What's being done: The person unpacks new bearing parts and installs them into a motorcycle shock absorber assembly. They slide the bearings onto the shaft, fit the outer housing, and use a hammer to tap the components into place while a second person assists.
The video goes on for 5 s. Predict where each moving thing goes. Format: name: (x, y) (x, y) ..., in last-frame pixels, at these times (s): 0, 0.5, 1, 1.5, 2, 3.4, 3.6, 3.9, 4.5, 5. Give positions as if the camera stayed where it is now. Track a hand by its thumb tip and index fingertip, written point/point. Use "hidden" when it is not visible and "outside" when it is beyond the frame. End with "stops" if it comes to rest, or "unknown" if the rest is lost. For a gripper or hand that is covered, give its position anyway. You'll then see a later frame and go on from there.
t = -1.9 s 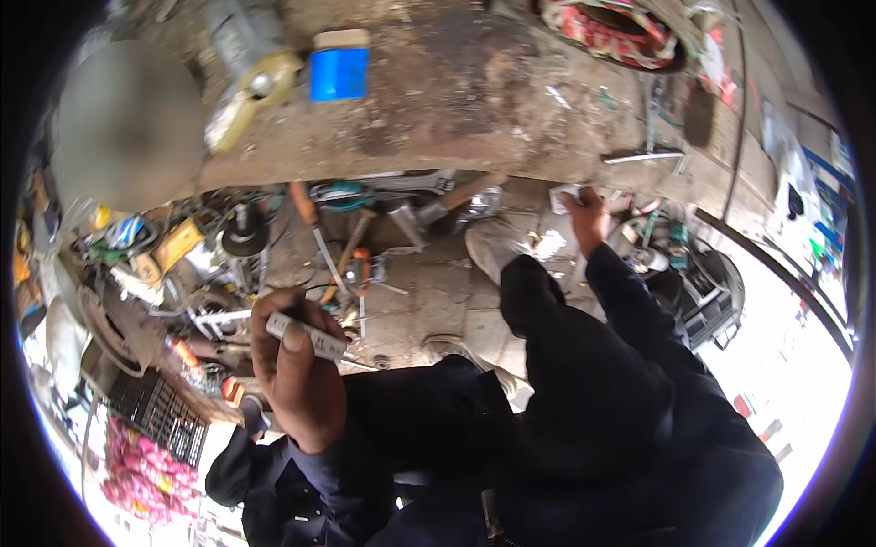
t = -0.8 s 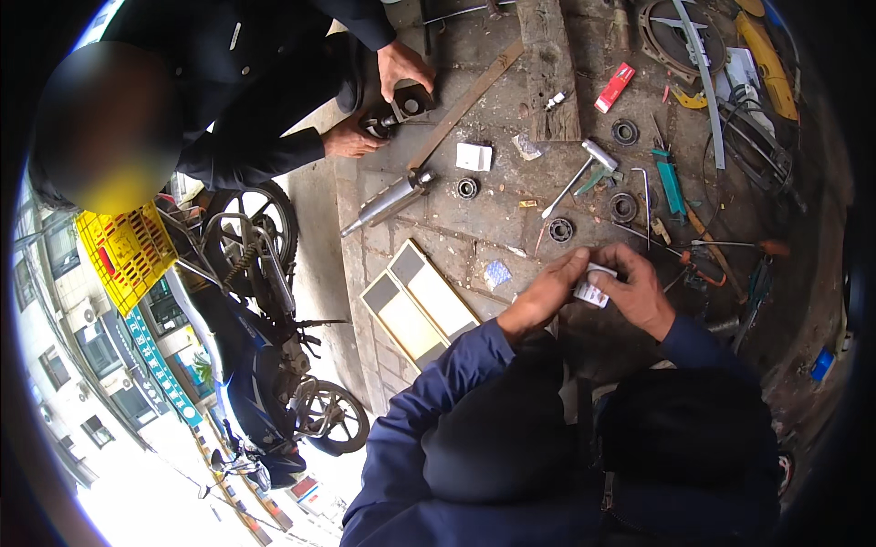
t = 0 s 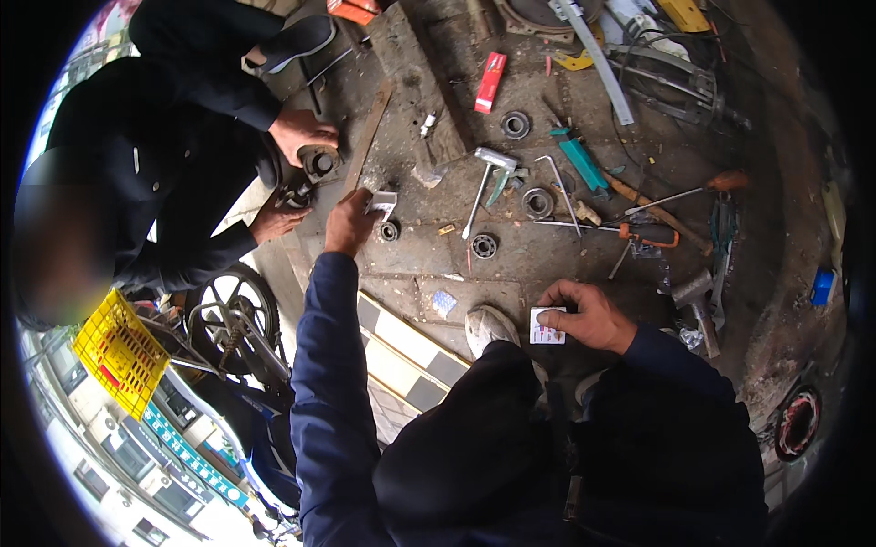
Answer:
small white bearing box: (382, 204) (473, 277) (517, 288) stops
small white bearing box: (547, 325) (560, 319) (554, 310) (533, 283) (599, 246) (552, 182) (505, 175) (473, 197) (411, 269) (426, 284)
left hand: (381, 214)/(368, 199) (470, 296)/(464, 275) (530, 297)/(541, 306) (523, 281)/(522, 278) (593, 250)/(591, 225) (547, 172)/(550, 159) (494, 161)/(520, 147) (472, 184)/(498, 166) (434, 292)/(412, 230) (448, 303)/(422, 251)
right hand: (542, 319)/(544, 306) (555, 314)/(556, 302) (554, 307)/(552, 291) (539, 290)/(541, 274) (603, 258)/(604, 237) (588, 227)/(594, 197) (537, 195)/(544, 187) (494, 201)/(491, 209) (425, 263)/(431, 268) (428, 273)/(434, 266)

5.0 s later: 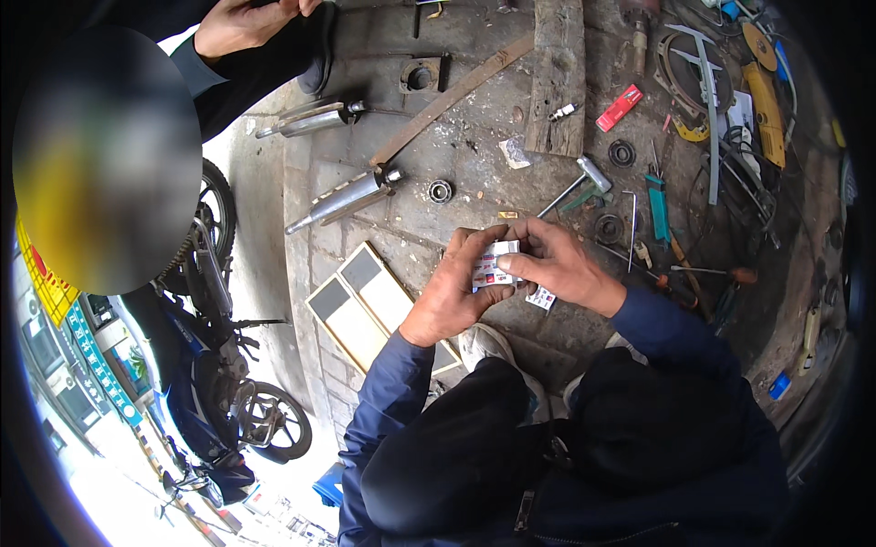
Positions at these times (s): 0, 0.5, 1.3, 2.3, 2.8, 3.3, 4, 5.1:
small white bearing box: (494, 265) (479, 280) (497, 266) (513, 275) (520, 277) (512, 279) (488, 280) (464, 290)
new steel ball bearing: hidden hidden hidden hidden hidden hidden (530, 249) (476, 260)
clear plastic bearing wrapper: hidden hidden hidden hidden hidden hidden (530, 248) (476, 258)
left hand: (510, 293)/(500, 229) (494, 311)/(484, 237) (505, 283)/(492, 239) (527, 296)/(519, 249) (523, 285)/(519, 249) (517, 307)/(506, 254) (473, 296)/(469, 260) (479, 269)/(457, 250)
right hand: (510, 256)/(505, 249) (507, 275)/(498, 254) (511, 256)/(503, 251) (532, 272)/(519, 267) (543, 272)/(521, 266) (534, 273)/(519, 274) (549, 250)/(542, 239) (499, 252)/(507, 229)

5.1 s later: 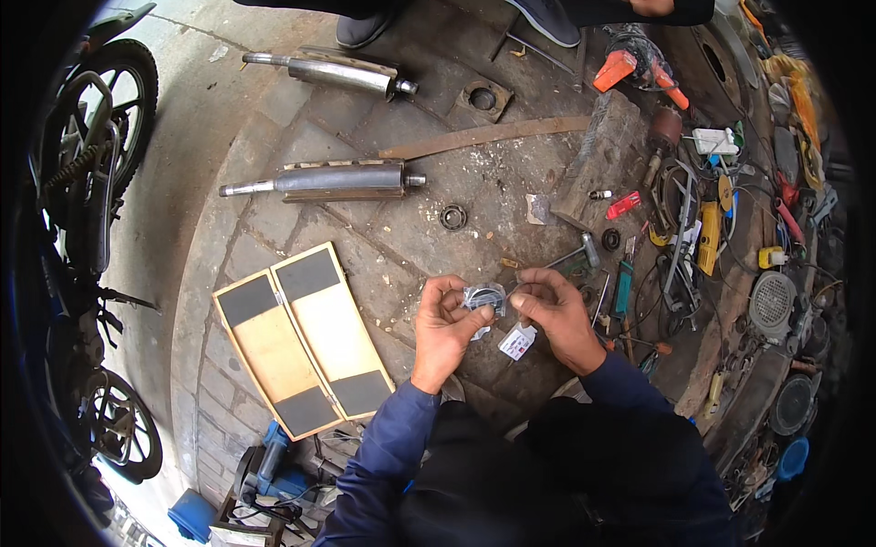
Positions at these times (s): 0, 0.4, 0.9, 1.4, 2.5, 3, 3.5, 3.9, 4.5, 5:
new steel ball bearing: (485, 299) (477, 315) (444, 327) (434, 310) (473, 318) (464, 311) (454, 304) (466, 313) (476, 315) (471, 303)
clear plastic bearing wrapper: (486, 298) (479, 313) (448, 325) (439, 308) (476, 316) (468, 311) (461, 305) (467, 312) (476, 314) (473, 300)
left hand: (487, 310)/(465, 284) (471, 312)/(459, 295) (434, 327)/(420, 319) (424, 308)/(411, 300) (481, 322)/(476, 311) (481, 317)/(475, 314) (439, 303)/(429, 300) (459, 315)/(449, 309) (469, 316)/(463, 299) (455, 301)/(449, 303)
right hand: (518, 297)/(521, 276) (493, 331)/(503, 330) (475, 318)/(468, 300) (455, 319)/(457, 313) (493, 312)/(496, 305) (493, 307)/(493, 304) (486, 320)/(485, 317) (482, 305)/(478, 295) (491, 314)/(487, 311) (492, 296)/(478, 295)

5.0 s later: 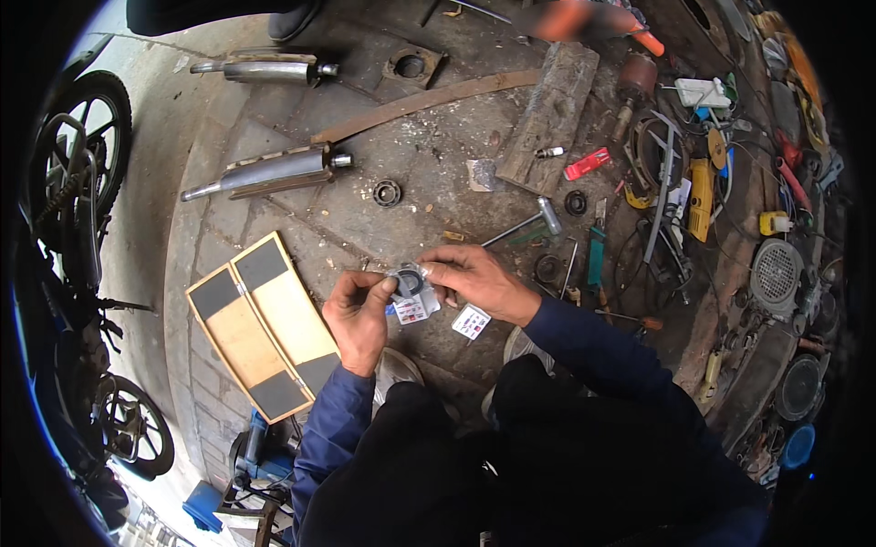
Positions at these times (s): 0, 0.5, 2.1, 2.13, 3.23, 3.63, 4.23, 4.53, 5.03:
new steel ball bearing: (408, 282) (405, 274) (447, 262) (446, 258) (472, 183) (453, 76) (424, 70) (412, 69) (414, 68)
clear plastic bearing wrapper: (409, 279) (399, 275) (368, 281) (369, 281) (338, 279) stops
left hand: (392, 281)/(386, 283) (395, 279)/(380, 268) (365, 289)/(358, 279) (365, 290)/(357, 279) (336, 287)/(333, 287) (329, 288)/(326, 288) (330, 296)/(328, 295) (331, 297)/(329, 296) (337, 291)/(335, 289)
right hand: (426, 274)/(416, 273) (420, 275)/(419, 250) (457, 261)/(442, 261) (457, 255)/(440, 255) (496, 168)/(478, 175) (456, 84)/(460, 81) (420, 81)/(421, 68) stops

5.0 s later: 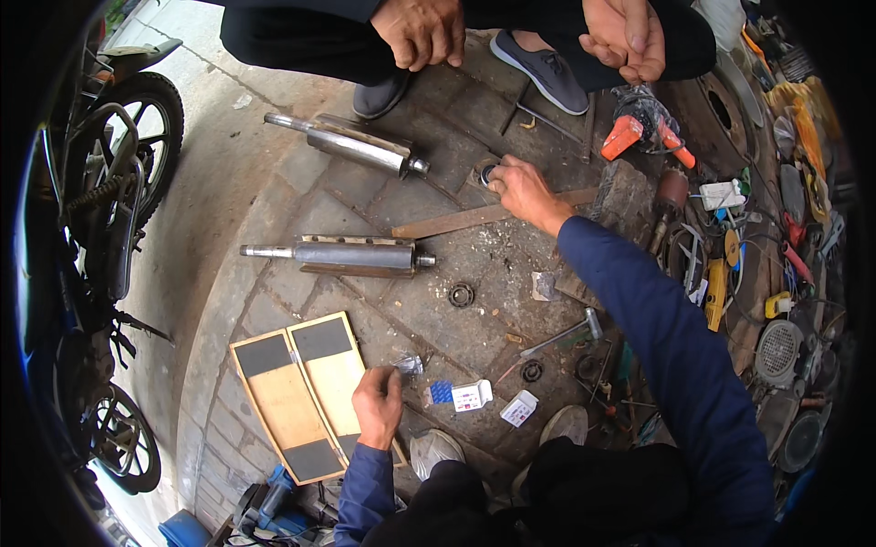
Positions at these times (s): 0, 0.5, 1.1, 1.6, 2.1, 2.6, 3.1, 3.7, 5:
new steel ball bearing: (490, 175) (489, 175) (490, 175) (489, 176) (437, 166) (429, 166) (508, 170) (487, 176) (508, 439)
square metal bearing housing: (485, 176) (485, 176) (485, 176) (485, 176) (485, 176) (485, 176) (485, 176) (486, 180) (485, 430)
left hand: (396, 374)/(393, 372) (399, 370)/(395, 368) (398, 378)/(394, 375) (398, 380)/(394, 377) (398, 389)/(395, 386) (388, 398)/(384, 396) (384, 399)/(380, 396) (402, 391)/(397, 389) (498, 451)/(482, 406)
right hand: (494, 184)/(492, 178) (492, 185)/(493, 181) (493, 186)/(493, 179) (492, 186)/(491, 180) (434, 174)/(437, 157) (426, 173)/(430, 156) (509, 176)/(514, 163) (495, 187)/(495, 184) (514, 442)/(512, 445)

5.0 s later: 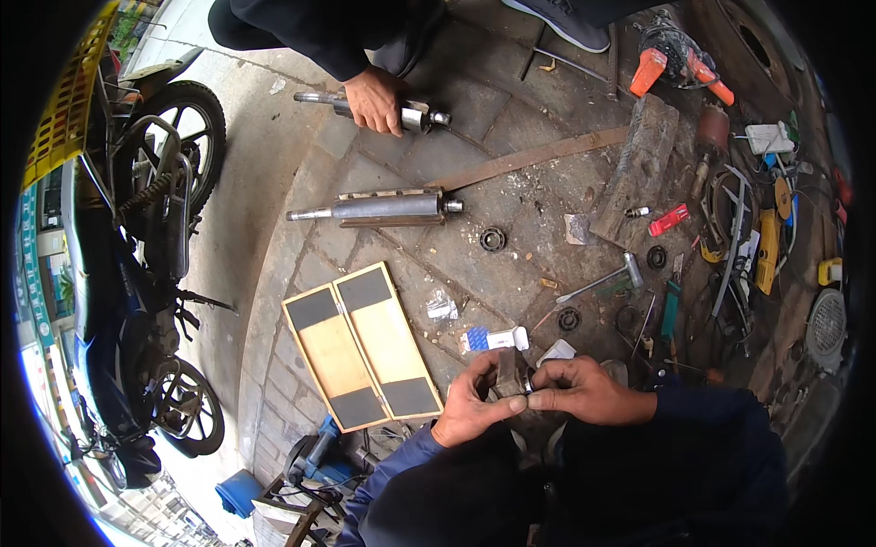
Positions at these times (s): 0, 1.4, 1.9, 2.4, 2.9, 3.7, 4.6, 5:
new steel ball bearing: (528, 387) (467, 117) (470, 117) (466, 118) (462, 120) (468, 121) (460, 114) (446, 106)
square metal bearing housing: (508, 376) (491, 327) stops
left hand: (519, 400)/(511, 352) (495, 352)/(471, 311) (495, 355)/(473, 312) unknown
right hand: (532, 391)/(534, 395) (461, 135)/(467, 97) (457, 134)/(466, 101) (455, 135)/(465, 102) (453, 134)/(460, 100) (455, 138)/(464, 103) (449, 132)/(458, 101) (439, 127)/(456, 102)

